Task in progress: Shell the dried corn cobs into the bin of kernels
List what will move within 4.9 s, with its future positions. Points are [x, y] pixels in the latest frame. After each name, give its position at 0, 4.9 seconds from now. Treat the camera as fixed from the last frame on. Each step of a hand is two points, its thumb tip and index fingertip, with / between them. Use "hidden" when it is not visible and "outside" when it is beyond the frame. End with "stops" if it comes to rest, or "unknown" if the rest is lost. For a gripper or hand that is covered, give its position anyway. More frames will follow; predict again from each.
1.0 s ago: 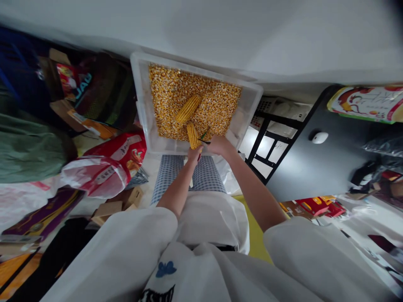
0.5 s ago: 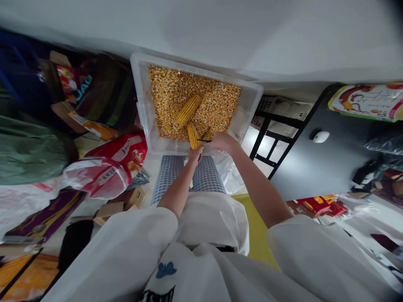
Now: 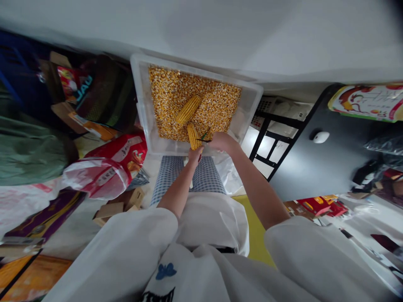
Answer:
orange-handled pointed tool: [207, 142] [201, 135]
right hand: [212, 146]/[213, 150] [202, 143]/[203, 147]

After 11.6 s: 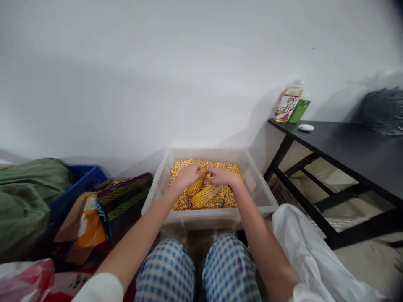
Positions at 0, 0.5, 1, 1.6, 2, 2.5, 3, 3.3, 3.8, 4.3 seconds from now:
partly shelled yellow corn cob: [205, 196] [204, 184] [210, 162] [212, 160] [210, 159] [211, 159] [211, 161] [210, 159] stops
left hand: [202, 176]/[198, 174] [199, 171]/[190, 175] unknown
right hand: [208, 187]/[202, 179] [216, 187]/[214, 179] [219, 150]/[219, 151] [211, 156]/[216, 152] [210, 159]/[213, 154] [208, 160]/[215, 154] [207, 162]/[214, 154] [207, 164]/[211, 154] stops

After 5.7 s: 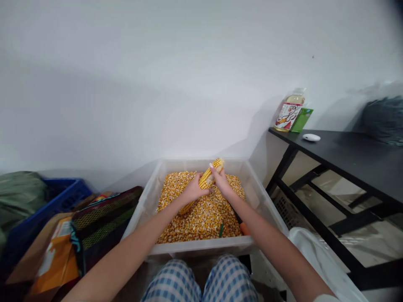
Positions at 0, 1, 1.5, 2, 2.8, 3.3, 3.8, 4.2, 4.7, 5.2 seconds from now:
right hand: [211, 167]/[212, 166] [216, 166]/[214, 169] [216, 165]/[214, 168] [212, 167]/[215, 167] [207, 174]/[215, 169] [208, 175]/[212, 169] [207, 173]/[215, 168] [206, 176]/[214, 167] [210, 170]/[215, 168] [213, 167]/[216, 168]

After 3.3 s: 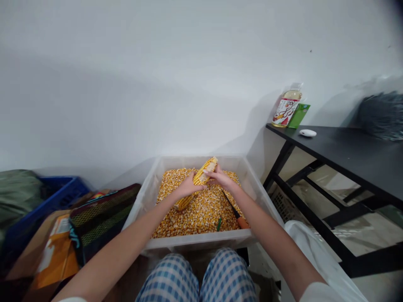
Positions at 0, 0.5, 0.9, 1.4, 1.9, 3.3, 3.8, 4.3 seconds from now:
partly shelled yellow corn cob: [205, 171] [208, 172] [206, 171] [208, 172] [208, 173] [221, 173] [219, 171] [220, 174]
left hand: [206, 187]/[199, 176] [207, 187]/[200, 176] [206, 187]/[199, 175] [207, 187]/[201, 175] [208, 188]/[201, 174] [213, 188]/[210, 176] [220, 189]/[213, 177] [214, 189]/[209, 178]
right hand: [204, 171]/[209, 166] [204, 169]/[211, 165] [203, 172]/[211, 163] [207, 166]/[212, 164] [209, 163]/[212, 164] unknown

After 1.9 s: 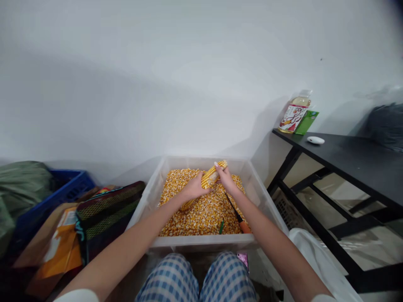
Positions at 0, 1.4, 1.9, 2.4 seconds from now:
partly shelled yellow corn cob: [213, 174] [226, 176] [224, 173] [224, 177]
left hand: [213, 190]/[206, 175] [217, 190]/[215, 178] [224, 191]/[218, 179] [219, 191]/[214, 180]

